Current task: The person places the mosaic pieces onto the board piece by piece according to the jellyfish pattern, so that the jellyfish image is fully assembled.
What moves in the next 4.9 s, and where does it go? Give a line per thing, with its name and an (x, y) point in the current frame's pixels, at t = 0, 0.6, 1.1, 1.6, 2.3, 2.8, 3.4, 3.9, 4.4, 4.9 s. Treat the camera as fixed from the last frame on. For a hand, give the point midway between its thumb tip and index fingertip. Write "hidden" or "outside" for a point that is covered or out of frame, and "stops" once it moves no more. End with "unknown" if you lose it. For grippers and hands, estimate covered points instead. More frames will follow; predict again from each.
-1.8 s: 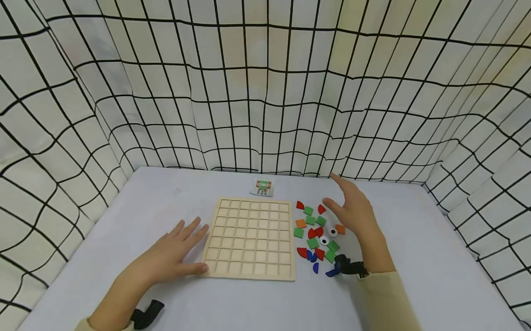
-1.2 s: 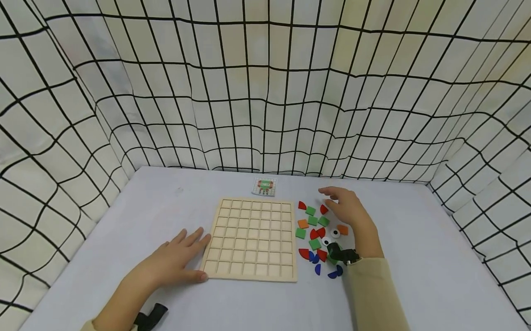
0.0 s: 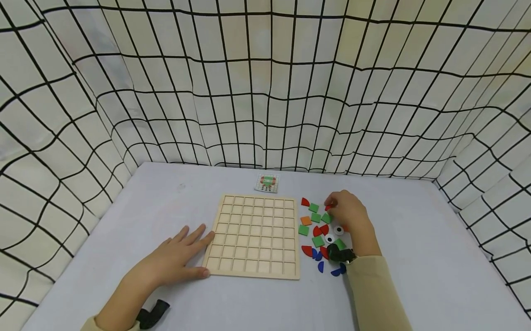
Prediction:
red quarter-circle tile: (328, 208) (325, 205) (313, 198) (295, 198) (276, 210) stops
right hand: (317, 207) (314, 203) (302, 197) (285, 198) (267, 209) (270, 210) (268, 214) (271, 211) (290, 194) (304, 192)

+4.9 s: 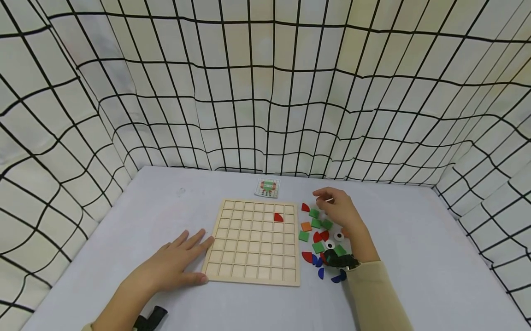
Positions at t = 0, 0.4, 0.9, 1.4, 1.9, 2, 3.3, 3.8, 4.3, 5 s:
green square tile: (314, 213) (314, 213) (313, 214) (314, 214) (311, 215) (310, 214) (292, 209) (289, 214) (278, 213) (269, 215)
right hand: (304, 197) (306, 205) (302, 212) (302, 212) (301, 212) (301, 211) (282, 206) (279, 210) (268, 210) (259, 212)

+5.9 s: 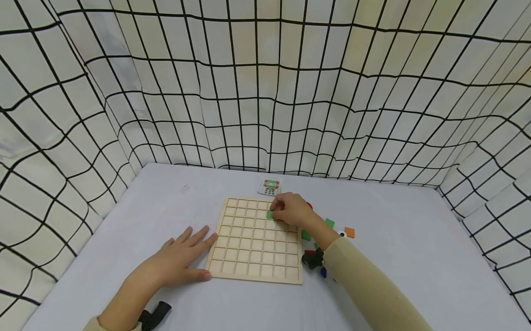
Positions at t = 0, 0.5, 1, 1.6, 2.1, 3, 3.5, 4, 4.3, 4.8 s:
green square tile: (330, 222) (330, 222) (330, 222) (330, 222) (330, 222) (328, 222) (329, 222) (326, 217) (318, 213) (302, 207)
right hand: (262, 212) (264, 209) (276, 205) (296, 206) (316, 203) (317, 222) (318, 222) (316, 215) (309, 210) (292, 204)

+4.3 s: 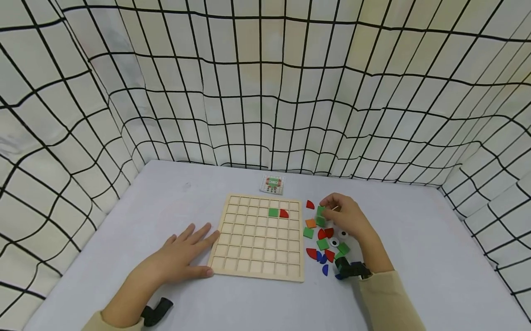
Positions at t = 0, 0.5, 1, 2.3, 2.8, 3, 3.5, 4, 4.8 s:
green square tile: (320, 211) (304, 205) (293, 204) (263, 210) stops
right hand: (311, 209) (294, 203) (283, 199) (252, 208) (251, 209) (251, 210) (269, 199) (303, 206) (312, 219)

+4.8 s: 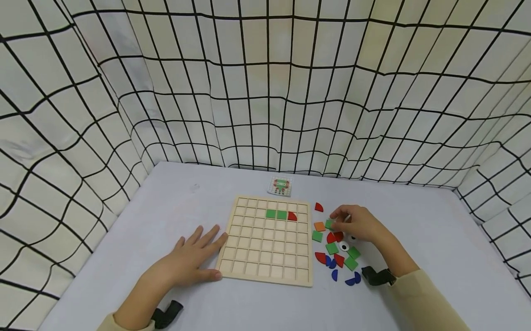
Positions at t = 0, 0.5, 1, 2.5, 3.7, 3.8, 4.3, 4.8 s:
green square tile: (329, 223) (330, 225) (330, 225) (325, 221) (286, 209) (282, 211) (264, 214) (258, 213)
right hand: (320, 222) (319, 225) (318, 225) (315, 216) (275, 205) (271, 206) (255, 209) (248, 210)

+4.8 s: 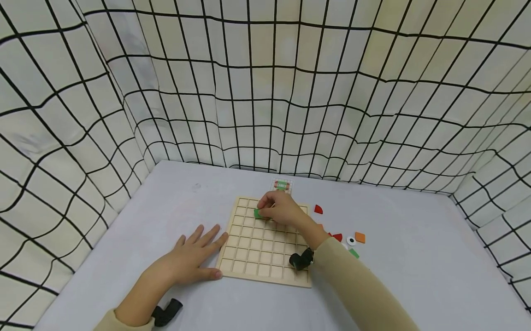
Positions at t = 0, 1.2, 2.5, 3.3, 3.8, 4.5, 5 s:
red quarter-circle tile: (319, 210) (319, 210) hidden (318, 209) (315, 208) (308, 208) (299, 204)
right hand: (249, 210) (252, 209) (297, 203) (308, 210) (306, 211) (297, 207) (289, 199)

